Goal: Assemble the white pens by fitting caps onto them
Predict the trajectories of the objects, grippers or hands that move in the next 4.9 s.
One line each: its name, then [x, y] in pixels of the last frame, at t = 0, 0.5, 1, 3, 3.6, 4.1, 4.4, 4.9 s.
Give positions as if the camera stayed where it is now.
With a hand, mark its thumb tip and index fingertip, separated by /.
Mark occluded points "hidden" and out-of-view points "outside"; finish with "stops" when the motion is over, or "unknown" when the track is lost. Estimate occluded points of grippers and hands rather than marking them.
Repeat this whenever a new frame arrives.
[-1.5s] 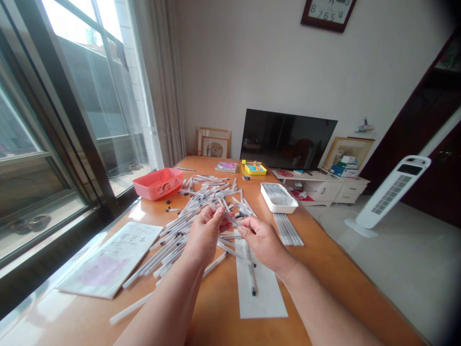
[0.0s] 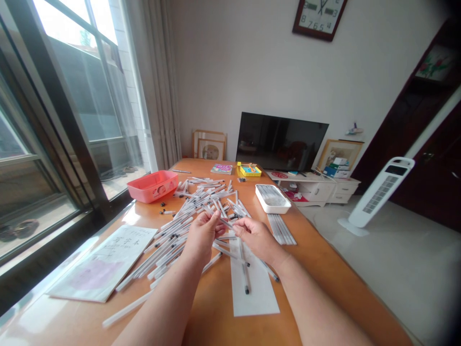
white translucent pen: [228, 225] [231, 223] [253, 195] [292, 230] hidden hidden hidden hidden
clear pen cap: [219, 218] [223, 216] [247, 182] hidden hidden hidden hidden hidden
left hand: [223, 210]/[220, 218] [228, 214]/[224, 218] [225, 213]/[222, 214] [226, 212]/[221, 215] [205, 210]/[202, 211] [201, 209]/[197, 211] [203, 211]/[200, 212] [216, 211]/[215, 217]
right hand: [235, 227]/[232, 228] [238, 232]/[236, 232] [260, 209]/[259, 212] [300, 232]/[296, 231] [260, 235]/[257, 237] [236, 229]/[240, 230] [239, 228]/[242, 232] [234, 225]/[235, 229]

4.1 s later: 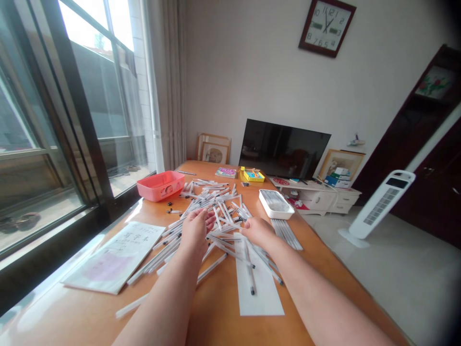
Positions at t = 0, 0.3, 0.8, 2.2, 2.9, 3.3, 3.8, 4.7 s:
white translucent pen: hidden [234, 227] [233, 227] [215, 218] [235, 225] [238, 225] [240, 229] [234, 223]
thin pen refill: hidden hidden hidden [255, 200] [257, 211] [257, 212] [254, 217] [245, 219]
left hand: [211, 209]/[207, 210] [213, 210]/[209, 211] [226, 211]/[225, 217] [222, 209]/[221, 211] [244, 223]/[242, 230] [248, 226]/[246, 232] [249, 231]/[247, 237] [240, 224]/[241, 228]
right hand: [243, 231]/[246, 232] [245, 230]/[248, 234] [242, 226]/[242, 230] [259, 210]/[257, 208] [274, 201]/[269, 202] [274, 201]/[269, 203] [267, 204]/[267, 200] [252, 214]/[245, 216]

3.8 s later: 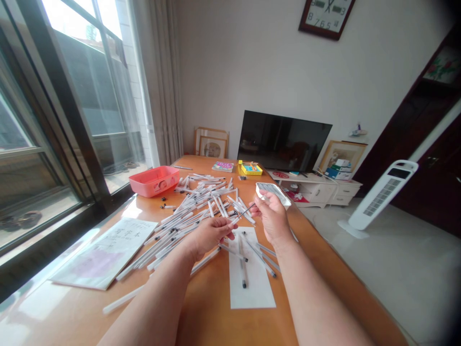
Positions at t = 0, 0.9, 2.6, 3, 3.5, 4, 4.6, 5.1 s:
white translucent pen: [229, 224] [225, 217] [210, 216] [208, 214] [210, 213] [222, 219] [230, 217] [238, 221]
thin pen refill: [245, 211] [236, 214] hidden hidden hidden hidden hidden hidden
left hand: [238, 225]/[237, 232] [230, 218]/[232, 222] [216, 210]/[220, 214] [217, 210]/[220, 215] [219, 211]/[221, 216] [233, 217]/[232, 225] [236, 213]/[241, 223] [242, 217]/[247, 229]
right hand: [258, 197]/[259, 193] [243, 208]/[238, 210] [236, 217]/[234, 220] [234, 215]/[233, 216] [231, 216]/[232, 218] [237, 224]/[238, 227] [249, 211]/[245, 212] [253, 214]/[249, 213]

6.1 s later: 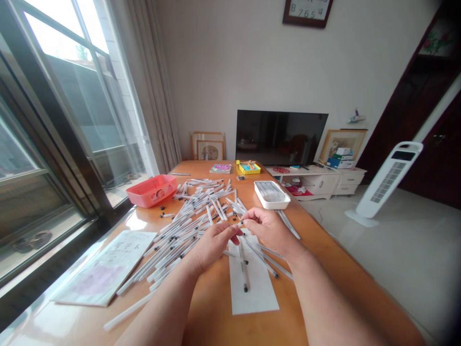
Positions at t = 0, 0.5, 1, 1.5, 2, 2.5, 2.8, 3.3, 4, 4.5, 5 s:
white translucent pen: [233, 228] [232, 228] [233, 230] [231, 228] [232, 229] [232, 229] [232, 229] [234, 227] [237, 227] [238, 228] [225, 220]
left hand: [238, 226]/[242, 239] [238, 227]/[242, 238] [241, 233]/[240, 241] [237, 228]/[237, 240] [238, 229]/[238, 240] [239, 231]/[234, 242] [237, 228]/[237, 239] [241, 232]/[237, 239] [243, 231]/[237, 238] [240, 229]/[240, 238] [232, 221]/[229, 227]
right hand: [246, 223]/[242, 223] [245, 224]/[243, 227] [240, 219]/[245, 235] [240, 220]/[242, 228] [244, 214]/[244, 229] [240, 219]/[246, 233] [240, 220]/[240, 228] [239, 217]/[242, 227] [243, 214]/[244, 224] [244, 212]/[246, 223] [248, 209]/[243, 214]

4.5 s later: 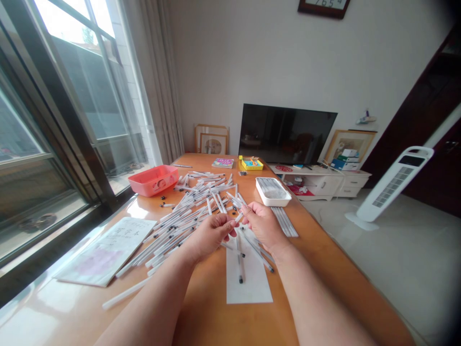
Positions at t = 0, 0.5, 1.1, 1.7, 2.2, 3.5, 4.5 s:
white translucent pen: [236, 221] [224, 213] [206, 215] [198, 217] [196, 217] [224, 218] [221, 221]
left hand: [238, 222]/[238, 231] [231, 214]/[228, 220] [212, 204]/[211, 208] [199, 203]/[199, 205] [196, 204]/[194, 205] unknown
right hand: [244, 206]/[245, 217] [248, 203]/[243, 208] [243, 220]/[236, 215] [244, 207]/[238, 199] [239, 204]/[236, 202] [229, 216]/[229, 215] [222, 223]/[221, 225]

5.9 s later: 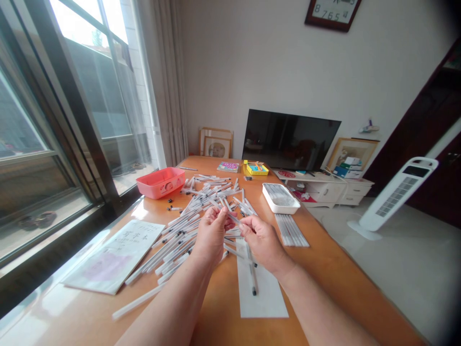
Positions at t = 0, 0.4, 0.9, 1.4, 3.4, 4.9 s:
white translucent pen: [236, 221] [237, 221] [241, 221] [289, 193] [311, 232] hidden
clear pen cap: [226, 211] [227, 210] [232, 209] [280, 181] hidden hidden
left hand: [230, 207]/[227, 213] [230, 208]/[230, 214] [236, 211]/[236, 211] [230, 210]/[230, 213] [237, 214]/[233, 214] [204, 206]/[203, 207]
right hand: [241, 225]/[239, 229] [243, 224]/[241, 230] [245, 226]/[246, 229] [289, 202]/[289, 205] unknown

